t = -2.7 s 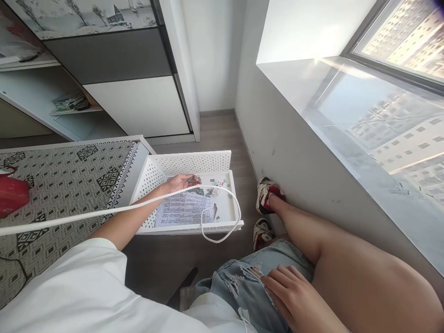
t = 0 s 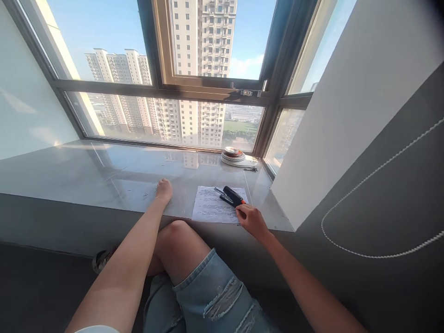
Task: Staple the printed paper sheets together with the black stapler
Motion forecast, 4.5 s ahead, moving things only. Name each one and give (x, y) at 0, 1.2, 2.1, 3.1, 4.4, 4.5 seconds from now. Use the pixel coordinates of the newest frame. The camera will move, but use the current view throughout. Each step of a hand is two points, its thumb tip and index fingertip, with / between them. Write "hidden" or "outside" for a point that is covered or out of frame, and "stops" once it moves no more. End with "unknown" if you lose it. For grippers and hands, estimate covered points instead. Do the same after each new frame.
left hand: (167, 185)/(167, 182) (251, 201)/(251, 197) (187, 187)/(186, 187) (217, 185)/(213, 184) (218, 186)/(219, 185) (217, 186)/(218, 184)
right hand: (238, 210)/(234, 211) (248, 205)/(242, 199) (251, 182)/(251, 178) (235, 200)/(232, 189) stops

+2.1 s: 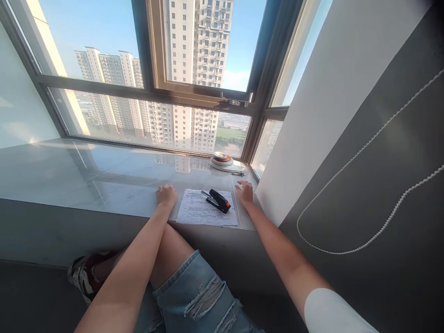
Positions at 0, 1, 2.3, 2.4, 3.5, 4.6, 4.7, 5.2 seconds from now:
left hand: (173, 189)/(173, 190) (202, 187)/(199, 187) (203, 189)/(205, 187) (203, 188)/(204, 187) (205, 189)/(205, 187) (208, 192)/(206, 191) stops
right hand: (237, 186)/(237, 182) (219, 202)/(217, 192) stops

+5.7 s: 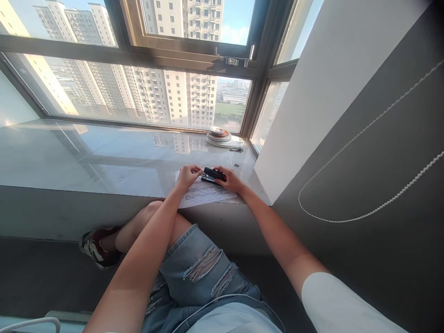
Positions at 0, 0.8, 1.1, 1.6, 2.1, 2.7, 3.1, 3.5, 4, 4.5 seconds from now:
left hand: (204, 171)/(202, 172) (200, 175)/(202, 173) (200, 173)/(201, 173) (195, 163)/(196, 161) (201, 168)/(200, 164) (200, 170)/(201, 171) stops

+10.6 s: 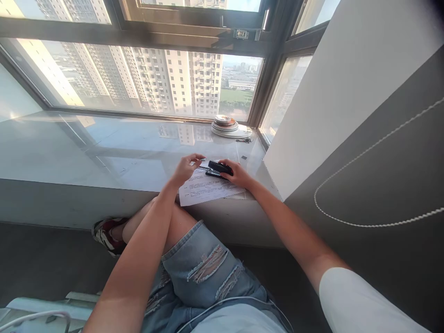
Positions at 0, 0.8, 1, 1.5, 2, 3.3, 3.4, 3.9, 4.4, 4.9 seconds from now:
black stapler: (220, 169) (213, 166) (212, 168) (213, 168) (213, 168) (211, 166) (212, 164) (213, 165) (209, 168) (210, 170)
left hand: (203, 161)/(205, 159) (195, 167)/(198, 166) (196, 168)/(198, 167) (199, 170)/(202, 170) (198, 170)/(201, 170) (208, 163)/(202, 169) (208, 163)/(202, 169) (202, 167)/(199, 169) (208, 172)/(205, 170) (203, 168)/(203, 169)
right hand: (221, 175)/(217, 165) (211, 170)/(212, 169) (211, 171)/(210, 170) (211, 171)/(211, 170) (210, 171)/(209, 170) (207, 167)/(210, 169) (206, 166)/(210, 167) (209, 167)/(211, 166) (207, 172)/(206, 169) (208, 173)/(205, 168)

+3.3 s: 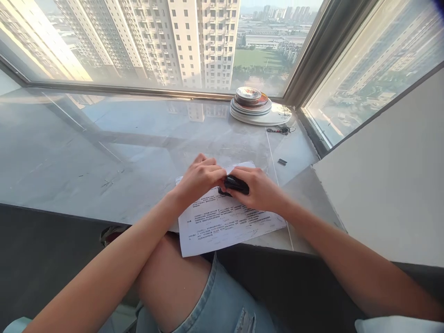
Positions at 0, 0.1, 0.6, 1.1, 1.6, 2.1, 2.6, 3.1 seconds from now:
black stapler: (235, 185) (236, 181) (238, 184) (233, 198) (234, 195) (246, 161) (247, 165) (233, 189)
printed paper sheets: (228, 211) (228, 211) (228, 211) (228, 211) (228, 211) (218, 201) (219, 191) (221, 188)
left hand: (228, 176)/(219, 185) (228, 176)/(218, 185) (218, 183)/(214, 186) (229, 193)/(224, 190) (221, 186)/(221, 187) (218, 176)/(220, 167) (217, 159)/(222, 161) (227, 159)/(230, 155)
right hand: (228, 188)/(232, 189) (227, 186)/(233, 187) (232, 188)/(234, 185) (231, 207)/(227, 197) (230, 201)/(224, 190) (250, 161)/(243, 150) (247, 165)/(239, 153) (228, 193)/(219, 178)

